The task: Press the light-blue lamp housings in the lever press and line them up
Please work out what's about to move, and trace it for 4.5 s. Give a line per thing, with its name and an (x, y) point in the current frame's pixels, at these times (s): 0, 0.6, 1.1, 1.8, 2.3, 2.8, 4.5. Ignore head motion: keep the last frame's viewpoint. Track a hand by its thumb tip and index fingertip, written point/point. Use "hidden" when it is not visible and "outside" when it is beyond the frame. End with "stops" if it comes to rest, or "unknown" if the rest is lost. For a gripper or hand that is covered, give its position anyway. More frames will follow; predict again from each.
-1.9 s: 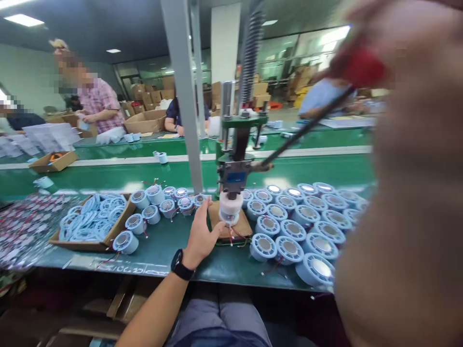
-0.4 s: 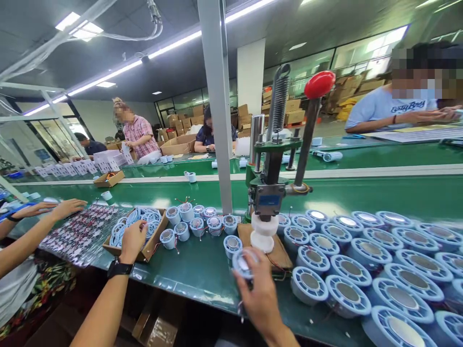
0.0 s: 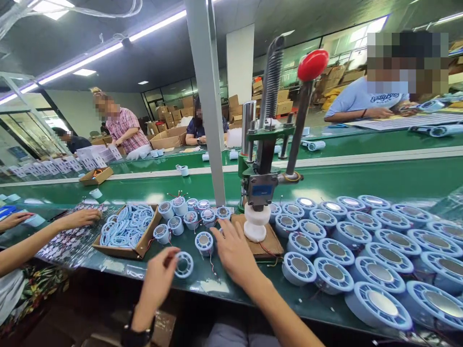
light-blue lamp housing: (230, 249) (239, 271) (246, 275) (244, 277) (246, 277) (237, 249) (227, 246)
light-blue slotted ring cover: (183, 264) (194, 266) (192, 266) (244, 274) (245, 275) (237, 246) (227, 245)
left hand: (177, 252)/(179, 249) (196, 272)/(193, 255) (196, 271)/(188, 247) (241, 285)/(248, 248) (243, 286)/(248, 251) (244, 260)/(240, 237) (230, 253)/(230, 234)
right hand: (217, 242)/(209, 229) (237, 279)/(231, 263) (243, 283)/(238, 266) (250, 284)/(247, 255) (248, 281)/(248, 251) (302, 148)/(298, 115) (320, 39)/(293, 69)

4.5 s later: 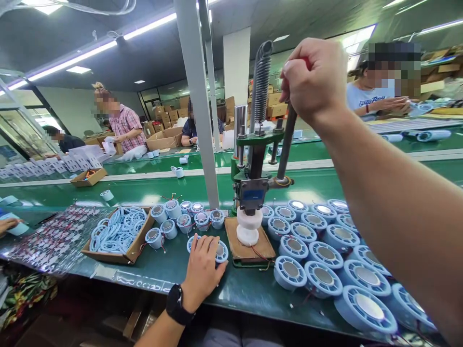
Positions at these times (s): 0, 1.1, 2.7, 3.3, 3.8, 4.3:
press lever with red knob: (291, 123) (292, 120) (292, 120) (290, 124) (289, 128) (288, 133)
light-blue lamp housing: (219, 252) (187, 244) stops
light-blue lamp housing: (217, 218) (216, 255) (234, 281) (248, 229) (247, 230) (241, 224)
light-blue slotted ring cover: (219, 251) (187, 242) stops
light-blue slotted ring cover: hidden hidden (234, 278) hidden hidden (240, 222)
left hand: (222, 259)/(222, 239) (130, 223)/(133, 222) (238, 288)/(232, 261) (258, 235)/(252, 218) (256, 238)/(239, 210) (250, 236)/(237, 206)
right hand: (306, 51)/(282, 78) (213, 266)/(211, 262) (253, 286)/(237, 253) (322, 34)/(283, 69) unknown

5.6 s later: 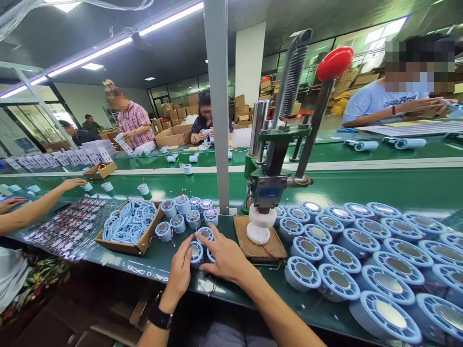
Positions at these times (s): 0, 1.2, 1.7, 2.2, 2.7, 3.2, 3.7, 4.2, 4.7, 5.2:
light-blue lamp housing: (212, 254) outside hidden hidden hidden hidden hidden hidden hidden hidden
light-blue lamp housing: (211, 218) (211, 218) (211, 218) (211, 218) (220, 243) (234, 267) (239, 274) (236, 272) stops
light-blue slotted ring cover: hidden hidden hidden hidden hidden (202, 265) (239, 271) stops
right hand: (204, 271)/(197, 234) outside unknown

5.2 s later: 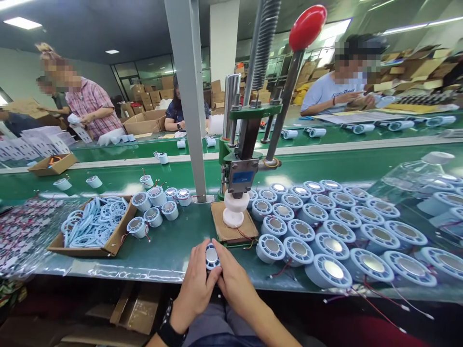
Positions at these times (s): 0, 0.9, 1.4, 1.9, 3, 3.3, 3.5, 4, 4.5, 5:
light-blue lamp housing: (212, 256) (237, 214) (232, 217) (232, 217) (189, 217) stops
light-blue lamp housing: hidden hidden hidden hidden (173, 237) (166, 245) (176, 265) (213, 262) (208, 259) (208, 258)
light-blue slotted ring cover: (212, 254) hidden hidden hidden (189, 214) stops
light-blue slotted ring cover: hidden hidden hidden hidden hidden (77, 215) (132, 239) (184, 253) (208, 256) (208, 256)
left hand: (216, 264)/(209, 240) (245, 216)/(240, 200) (173, 207)/(173, 193) (160, 197)/(158, 188) (86, 225)/(87, 225) (74, 221)/(78, 216) (121, 241)/(127, 237) (186, 261)/(184, 241) (206, 269)/(209, 234) (209, 267)/(205, 241)
right hand: (218, 268)/(208, 241) (293, 10)/(270, 39) unknown

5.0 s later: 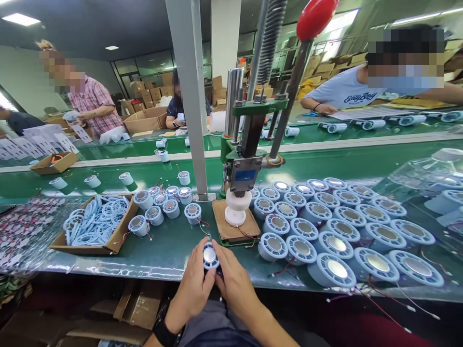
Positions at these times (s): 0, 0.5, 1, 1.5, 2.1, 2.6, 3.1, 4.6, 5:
press lever with red knob: (292, 92) (292, 92) (303, 81) (313, 214) (291, 90) stops
light-blue lamp housing: (210, 256) (221, 213) (237, 212) (235, 213) (176, 236) (195, 227) stops
light-blue slotted ring cover: (210, 254) (221, 211) hidden hidden (176, 233) (195, 224) stops
left hand: (211, 266)/(207, 239) (228, 224)/(225, 205) (245, 214)/(241, 198) (245, 221)/(232, 192) (184, 242)/(177, 225) (136, 225)/(137, 212) (110, 214)/(113, 209) (225, 271)/(222, 237) (223, 270)/(220, 238)
right hand: (217, 269)/(209, 242) outside outside/(307, 21) (340, 273)/(332, 278) unknown

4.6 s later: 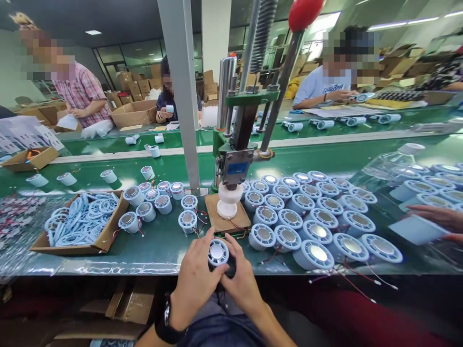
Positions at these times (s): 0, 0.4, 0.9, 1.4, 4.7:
press lever with red knob: (283, 82) (283, 82) (283, 82) (274, 88) (284, 91)
light-blue lamp housing: (218, 254) (216, 255) (217, 253) (211, 206) (200, 221)
light-blue slotted ring cover: (218, 252) (216, 253) (216, 252) (210, 203) (200, 218)
left hand: (218, 263)/(214, 230) (215, 262)/(213, 232) (218, 262)/(213, 235) (220, 213)/(212, 196) (155, 257)/(170, 252)
right hand: (222, 266)/(222, 235) (222, 266)/(215, 237) (225, 268)/(216, 236) outside/(273, 2) (264, 140)/(265, 138)

